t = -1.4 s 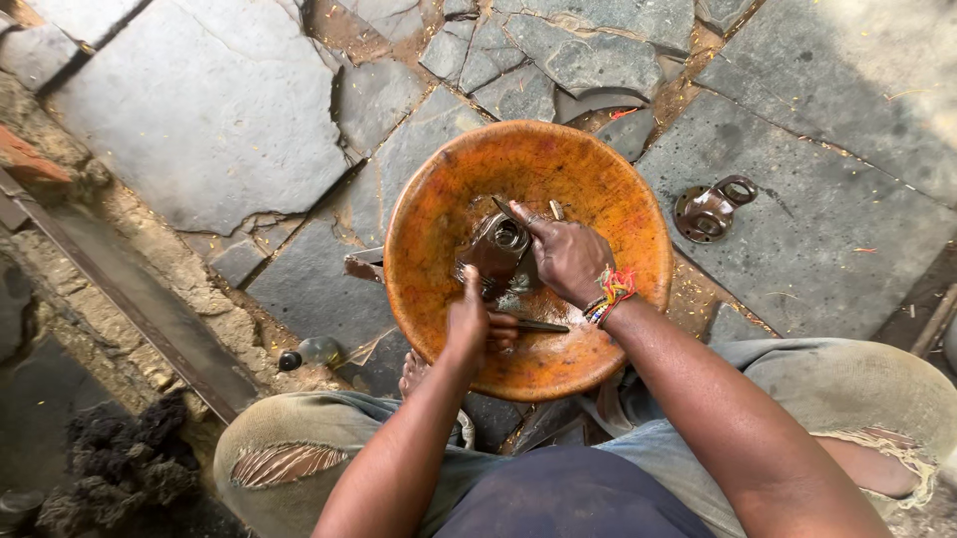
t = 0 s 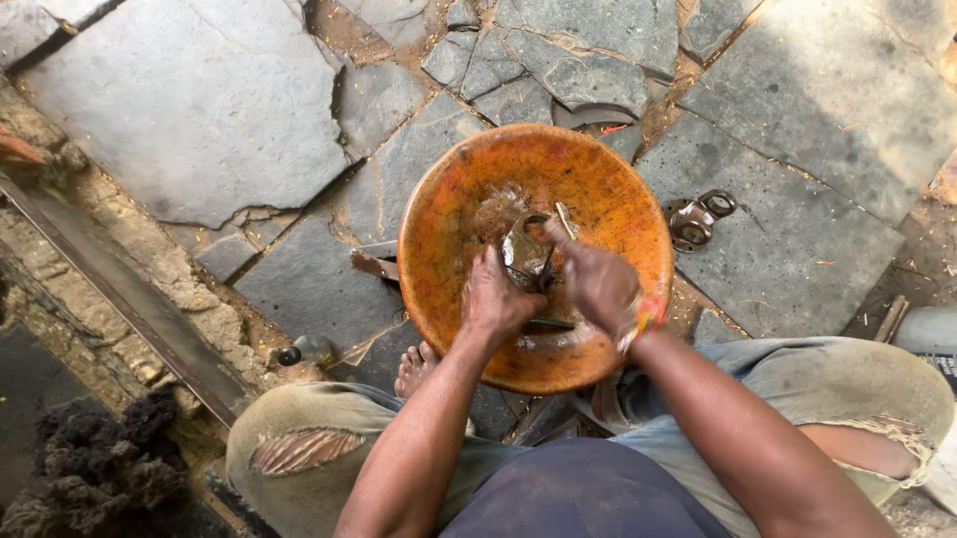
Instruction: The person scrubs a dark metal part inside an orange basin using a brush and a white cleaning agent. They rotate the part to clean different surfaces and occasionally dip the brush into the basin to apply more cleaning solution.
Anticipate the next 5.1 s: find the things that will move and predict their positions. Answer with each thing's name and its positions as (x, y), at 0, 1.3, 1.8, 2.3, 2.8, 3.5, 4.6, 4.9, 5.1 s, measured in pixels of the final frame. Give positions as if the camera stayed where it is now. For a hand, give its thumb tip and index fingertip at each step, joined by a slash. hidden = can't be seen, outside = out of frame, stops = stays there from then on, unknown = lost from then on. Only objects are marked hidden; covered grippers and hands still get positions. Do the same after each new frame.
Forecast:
yellow-handled scraper knife: (547, 229) (552, 240) (532, 240) (508, 240) (512, 245) (518, 252) hidden hidden hidden
left hand: (546, 300)/(496, 251) (524, 314)/(484, 246) (527, 318)/(479, 244) (524, 316)/(479, 245) (523, 313)/(478, 243) (529, 306)/(474, 251) (528, 298)/(494, 248) stops
right hand: (575, 259)/(551, 226) (574, 271)/(553, 241) (574, 258)/(544, 234) (553, 269)/(519, 235) (589, 274)/(590, 249) (558, 294)/(530, 255) (565, 278)/(563, 282) (606, 279)/(582, 245) (602, 265)/(572, 239)

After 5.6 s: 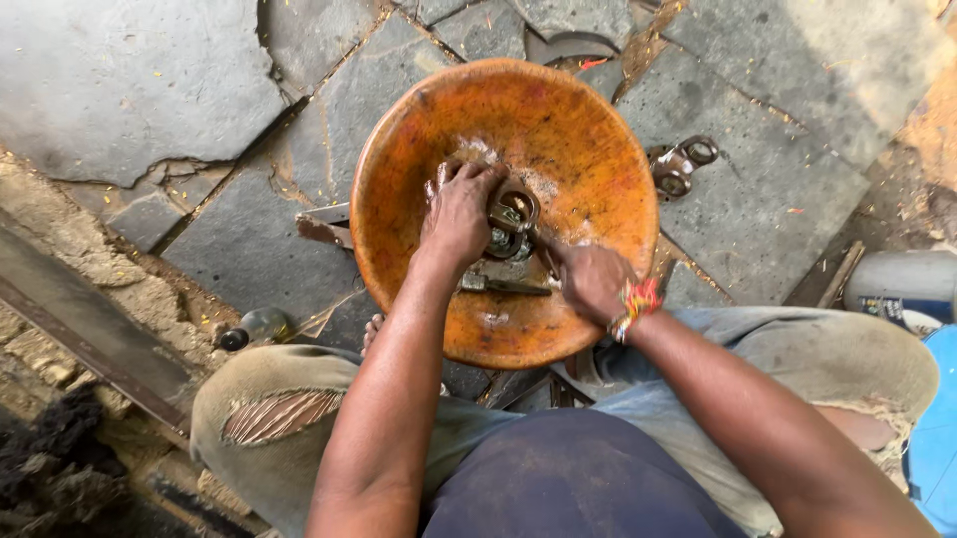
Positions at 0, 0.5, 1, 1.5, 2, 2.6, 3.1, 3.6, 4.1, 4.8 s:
dark metal yoke part: (505, 218) (503, 214) (498, 218) (495, 221) (486, 217) (475, 224) (479, 204) (494, 221) (491, 221) (489, 212)
cream toothbrush: (595, 192) (595, 192) (595, 192) (595, 192) hidden hidden (519, 281) (522, 318) (530, 304) (541, 285)
yellow-handled scraper knife: (516, 227) hidden hidden hidden hidden hidden hidden (542, 309) stops
left hand: (481, 210)/(505, 165) (473, 226)/(444, 163) (456, 214)/(450, 172) (448, 216)/(445, 176) (457, 233)/(432, 225) (442, 229)/(476, 258) (429, 228)/(466, 246) (455, 223)/(488, 245) (473, 211)/(488, 251) (471, 207)/(470, 252)
right hand: (569, 261)/(541, 238) (560, 280)/(529, 248) (554, 279)/(526, 253) (578, 245)/(555, 218) (573, 243)/(547, 205) (520, 230)/(524, 231) (561, 260)/(530, 242) (545, 298)/(529, 277) (551, 284)/(533, 242) (564, 272)/(537, 241)

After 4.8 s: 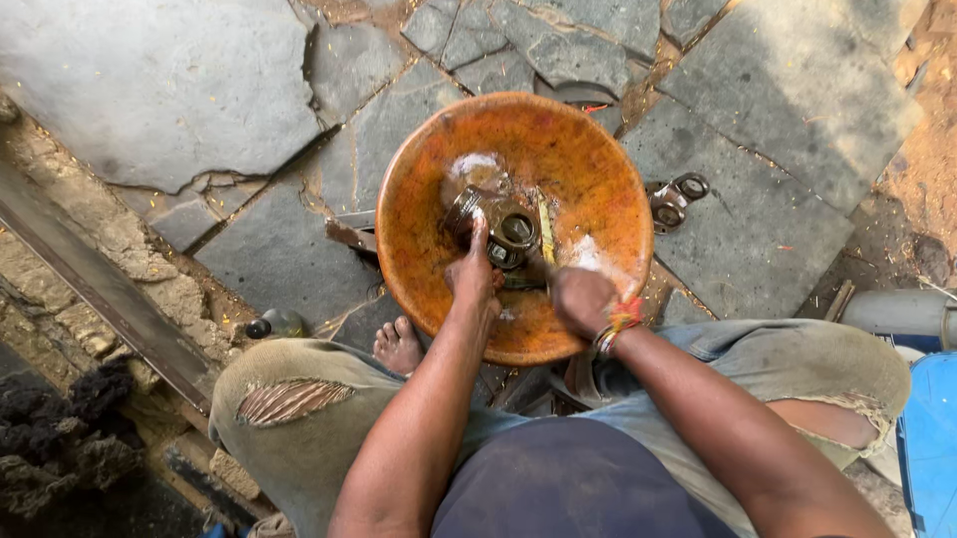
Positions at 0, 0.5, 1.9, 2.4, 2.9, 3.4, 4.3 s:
cream toothbrush: (541, 267) (532, 256) (560, 222) (496, 220) (492, 268) (524, 225) (557, 237)
left hand: (479, 222)/(475, 263) (482, 223)/(478, 261) (466, 222)/(503, 227) (474, 234)/(494, 234) (466, 230)/(491, 236) (464, 231)/(499, 230) (477, 235)/(473, 241)
right hand: (561, 286)/(537, 257) (552, 283)/(535, 253) (570, 251)/(561, 226) (515, 241)/(492, 219) (527, 295)/(496, 269) (545, 248)/(526, 227) (561, 256)/(565, 226)

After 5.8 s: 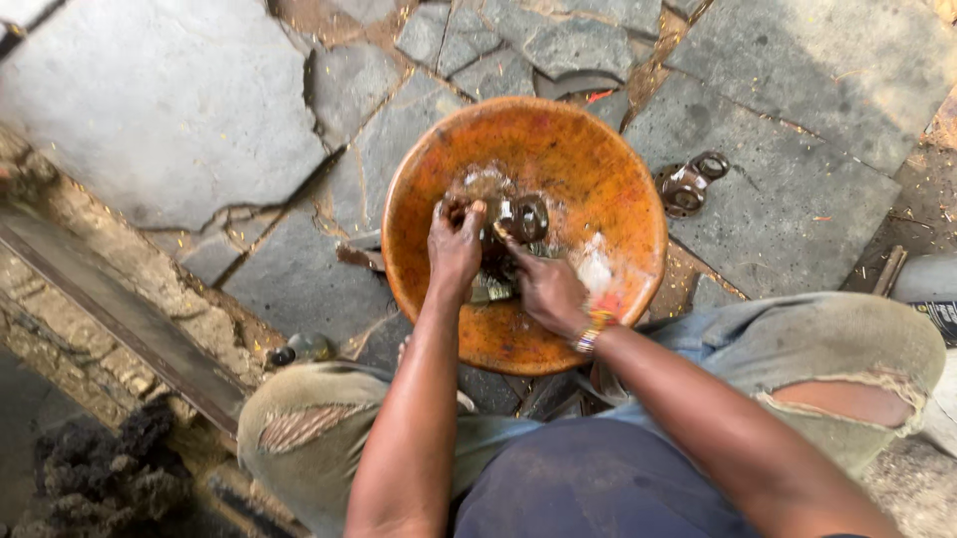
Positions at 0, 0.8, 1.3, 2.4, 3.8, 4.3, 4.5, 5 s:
dark metal yoke part: (505, 221) (503, 219) (500, 221) (496, 231) (488, 234) (500, 223) (498, 226) (509, 235)
cream toothbrush: (508, 242) (486, 228) (499, 239) (492, 260) (477, 255) (503, 227) (507, 222) (515, 244)
left hand: (478, 207)/(469, 204) (469, 225)/(469, 223) (461, 220)/(460, 220) (455, 227)/(469, 229) (444, 228)/(461, 233) (464, 224)/(467, 225) (467, 229)/(463, 219) (491, 237)/(469, 231)
right hand: (522, 273)/(507, 244) (508, 249)/(487, 228) (532, 261)/(502, 239) (510, 288)/(498, 271) (500, 283)/(479, 263) (535, 262)/(509, 234) (536, 256)/(512, 233) (551, 287)/(531, 256)

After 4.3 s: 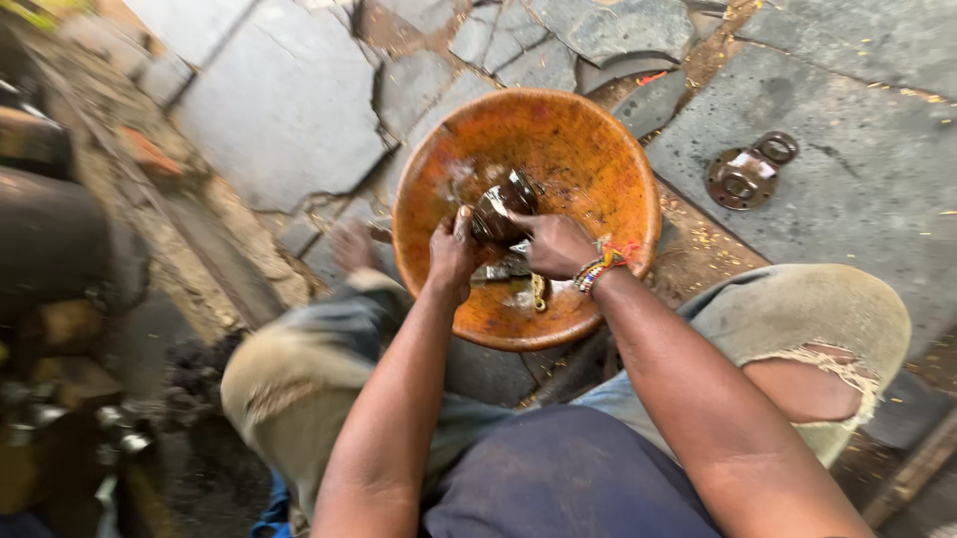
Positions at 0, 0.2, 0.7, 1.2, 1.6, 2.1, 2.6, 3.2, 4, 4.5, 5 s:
dark metal yoke part: (502, 209) (502, 212) (509, 220) (551, 195) (507, 202) (514, 200) (508, 212) (510, 220) (506, 213) (506, 217) (509, 223)
cream toothbrush: (507, 214) (511, 209) (516, 228) (531, 202) (503, 203) (512, 207) (499, 214) (499, 253) (488, 233) (488, 238) (495, 243)
left hand: (465, 210)/(473, 212) (471, 215)/(471, 208) (491, 222)/(475, 218) (530, 197)/(534, 195) (481, 207)/(475, 211) (490, 206)/(478, 209) (485, 214)/(471, 222) (470, 215)/(491, 231) (460, 211)/(484, 214) (459, 212)/(485, 214) (463, 219)/(484, 223)
right hand: (538, 246)/(514, 220) (539, 240)/(517, 219) (550, 269)/(532, 240) (546, 232)/(542, 208) (539, 254)/(514, 221) (542, 253)/(517, 216) (529, 256)/(510, 228) (516, 270)/(504, 250) (515, 262)/(501, 235) (512, 267)/(502, 247) (514, 273)/(507, 254)

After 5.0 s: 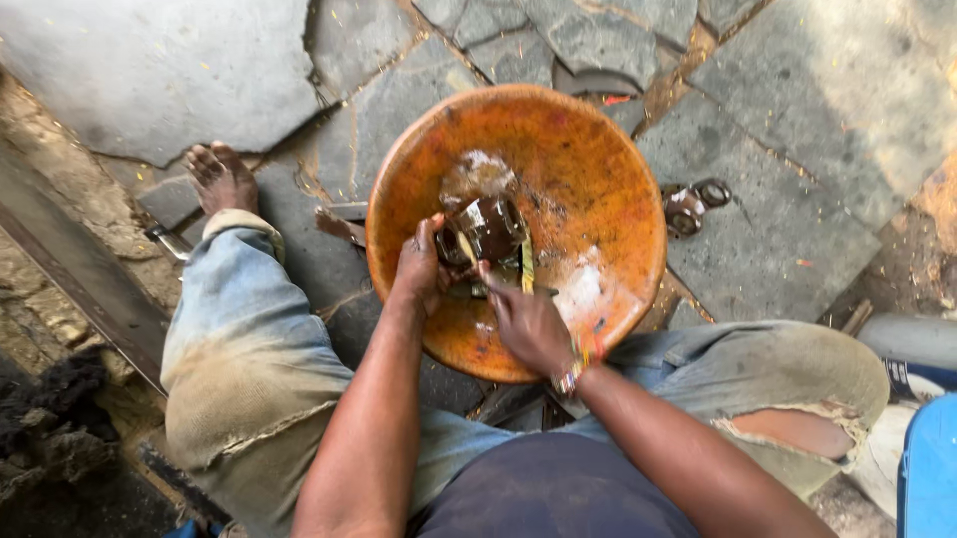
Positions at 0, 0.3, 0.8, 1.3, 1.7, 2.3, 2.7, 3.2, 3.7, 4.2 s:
dark metal yoke part: (483, 232) (484, 224) (509, 211) (513, 213) (516, 208) (517, 203) (516, 213) (510, 221) (512, 240) (497, 231)
cream toothbrush: (471, 256) (472, 258) (509, 202) (507, 248) (512, 236) (502, 244) (523, 262) (541, 253) (551, 244) (561, 241)
left hand: (432, 219)/(453, 226) (435, 211)/(457, 216) (474, 210)/(481, 211) (474, 206)/(480, 208) (476, 200)/(476, 198) (476, 193)/(469, 200) (513, 239)/(480, 199) (535, 273)/(503, 236) (526, 274)/(495, 243) (511, 277)/(480, 244)
right hand: (489, 294)/(481, 269) (498, 297)/(492, 273) (538, 252)/(515, 223) (533, 302)/(519, 267) (530, 276)/(517, 243) (518, 273)/(507, 243) (541, 285)/(524, 252) (563, 284)/(550, 254) (568, 274)/(555, 259) (583, 275)/(570, 252)

